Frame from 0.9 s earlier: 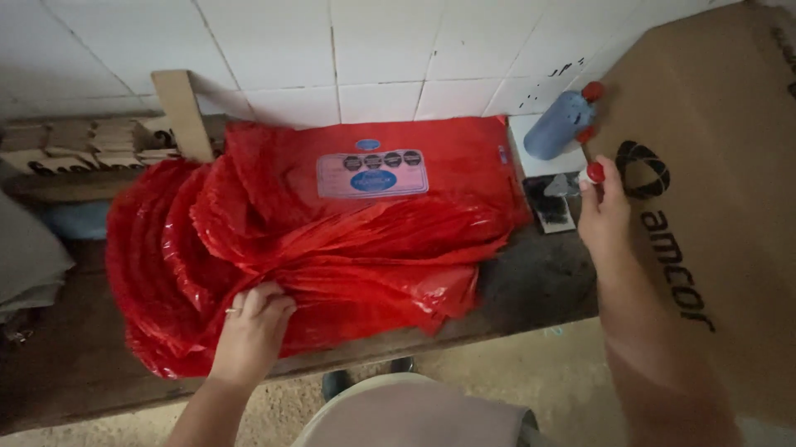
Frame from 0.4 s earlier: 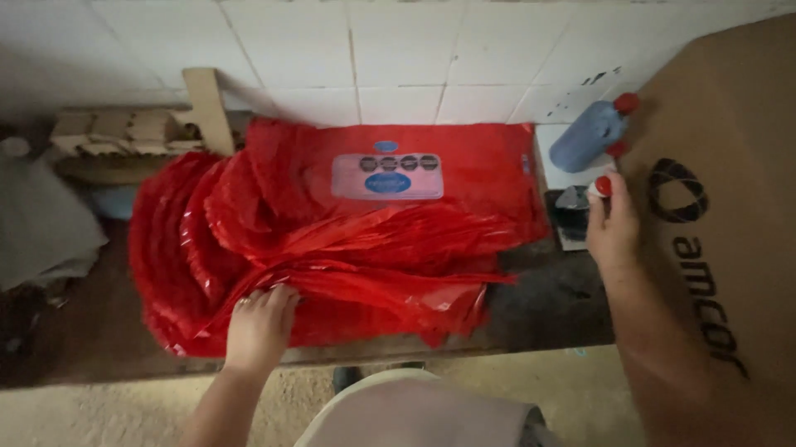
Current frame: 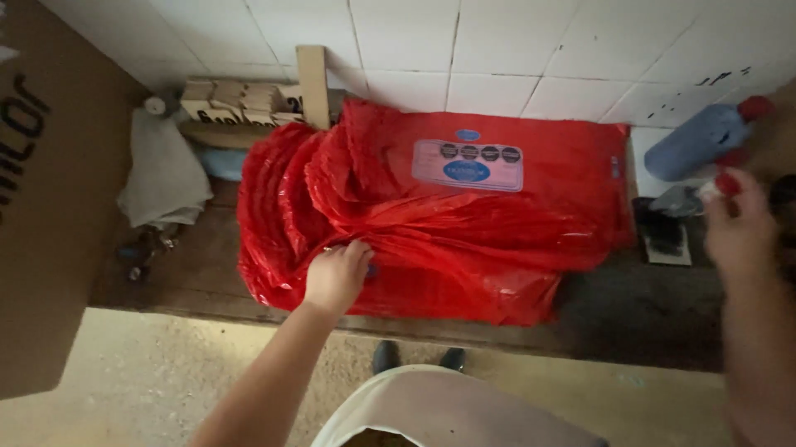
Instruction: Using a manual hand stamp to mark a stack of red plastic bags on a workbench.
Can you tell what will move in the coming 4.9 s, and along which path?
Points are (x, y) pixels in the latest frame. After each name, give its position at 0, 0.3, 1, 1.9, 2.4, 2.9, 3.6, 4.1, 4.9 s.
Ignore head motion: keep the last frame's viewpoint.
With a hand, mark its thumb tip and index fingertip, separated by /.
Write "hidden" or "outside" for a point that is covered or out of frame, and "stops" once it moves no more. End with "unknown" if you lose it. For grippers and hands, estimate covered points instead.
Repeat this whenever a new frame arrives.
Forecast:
hand stamp with red and white handle: (696, 195) (504, 266) (459, 247) (398, 275) (657, 236) (690, 204) (691, 200) (422, 289) (439, 274)
stack of red plastic bags: (404, 271) (397, 265) (386, 259) (386, 259) (389, 264) (397, 269) (402, 269) (398, 261) (395, 265)
left hand: (367, 254)/(365, 254) (366, 240)/(360, 244) (377, 284)/(375, 277) (365, 276)/(372, 274) (365, 300)/(364, 270) (354, 300)/(363, 283) (358, 286)/(359, 292) (359, 252)/(358, 244) (375, 272)/(373, 266)
right hand: (709, 199)/(726, 173) (527, 274)/(537, 239) (477, 254)/(496, 222) (401, 285)/(411, 257) (672, 249)/(706, 226) (703, 212)/(724, 184) (714, 207)/(727, 183) (427, 302)/(430, 266) (455, 283)/(473, 252)

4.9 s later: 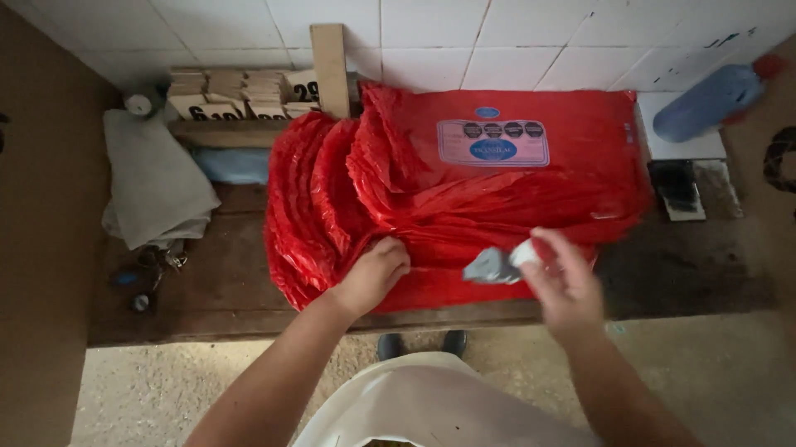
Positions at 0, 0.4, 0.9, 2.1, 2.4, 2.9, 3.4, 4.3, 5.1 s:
hand stamp with red and white handle: (506, 262) (453, 252) (564, 260) (731, 195) (740, 163) (710, 158) (517, 264) (492, 240) hidden
left hand: (413, 268)/(410, 262) (409, 294)/(414, 280) (408, 268)/(408, 261) (403, 272)/(411, 256) (418, 284)/(415, 256) (418, 273)/(417, 275) (408, 248)/(400, 244) (412, 246)/(400, 243) (404, 280)/(401, 268)
right hand: (527, 269)/(540, 235) (458, 258)/(461, 223) (585, 266)/(605, 238) (750, 204)/(782, 177) (755, 169)/(772, 143) (726, 161)/(738, 136) (533, 271)/(533, 233) (507, 244)/(514, 209) (594, 238)/(636, 191)

